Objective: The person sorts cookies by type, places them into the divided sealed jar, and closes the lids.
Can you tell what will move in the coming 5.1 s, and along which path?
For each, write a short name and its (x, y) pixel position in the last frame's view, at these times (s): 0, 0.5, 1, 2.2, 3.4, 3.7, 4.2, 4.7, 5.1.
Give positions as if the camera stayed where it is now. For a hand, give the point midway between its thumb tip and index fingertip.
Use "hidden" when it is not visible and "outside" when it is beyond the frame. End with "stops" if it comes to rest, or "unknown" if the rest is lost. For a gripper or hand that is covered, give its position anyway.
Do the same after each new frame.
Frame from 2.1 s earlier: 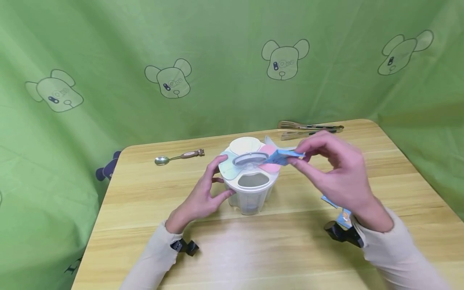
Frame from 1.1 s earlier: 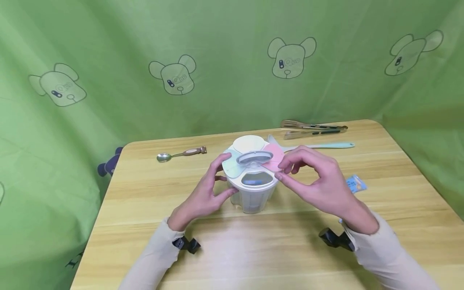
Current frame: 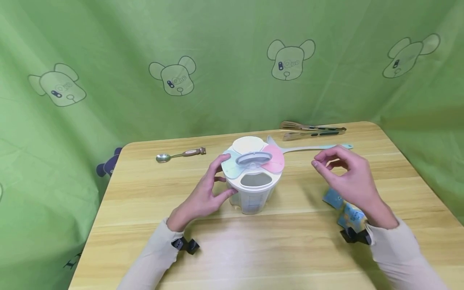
blue cookie packet: (353, 187) (353, 187) (351, 186) (348, 164) hidden (291, 168) (268, 173) (258, 179) (260, 178)
right hand: (325, 163) (345, 164) (357, 175) (358, 154) (321, 150) (306, 158) (289, 169) (279, 176) (280, 177)

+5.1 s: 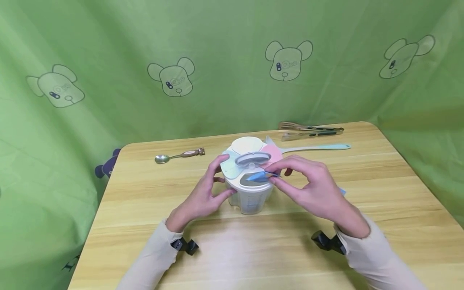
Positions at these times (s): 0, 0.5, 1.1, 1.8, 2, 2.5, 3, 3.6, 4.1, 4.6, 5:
blue cookie packet: (342, 191) (342, 191) (342, 191) (342, 191) (333, 195) (333, 193) (324, 178) (310, 164) hidden (285, 165) (263, 170)
right hand: (279, 176) (291, 175) (319, 166) (334, 183) (338, 187) (340, 188) (331, 170) (328, 160) (321, 158) (305, 159) (287, 167)

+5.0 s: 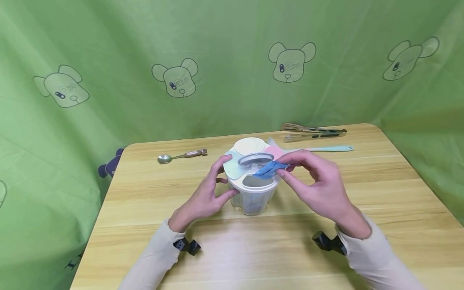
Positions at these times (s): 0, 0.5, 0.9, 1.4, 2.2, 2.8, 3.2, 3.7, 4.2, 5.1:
blue cookie packet: (270, 169) (261, 177) hidden hidden hidden hidden hidden hidden hidden hidden
blue cookie packet with orange picture: (352, 221) (352, 221) (352, 221) (352, 221) (347, 220) (335, 209) (314, 201) (303, 181) (281, 169) hidden
right hand: (290, 168) (284, 174) (293, 172) (311, 168) (348, 208) (345, 206) (326, 200) (319, 182) (294, 170) (284, 157)

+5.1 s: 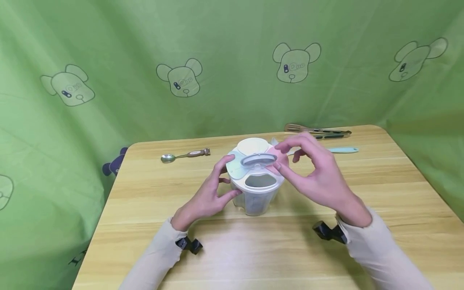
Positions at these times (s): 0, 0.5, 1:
lavender jar lid flap: (260, 160) (257, 169) (256, 180)
right hand: (287, 158) (276, 167) (274, 187)

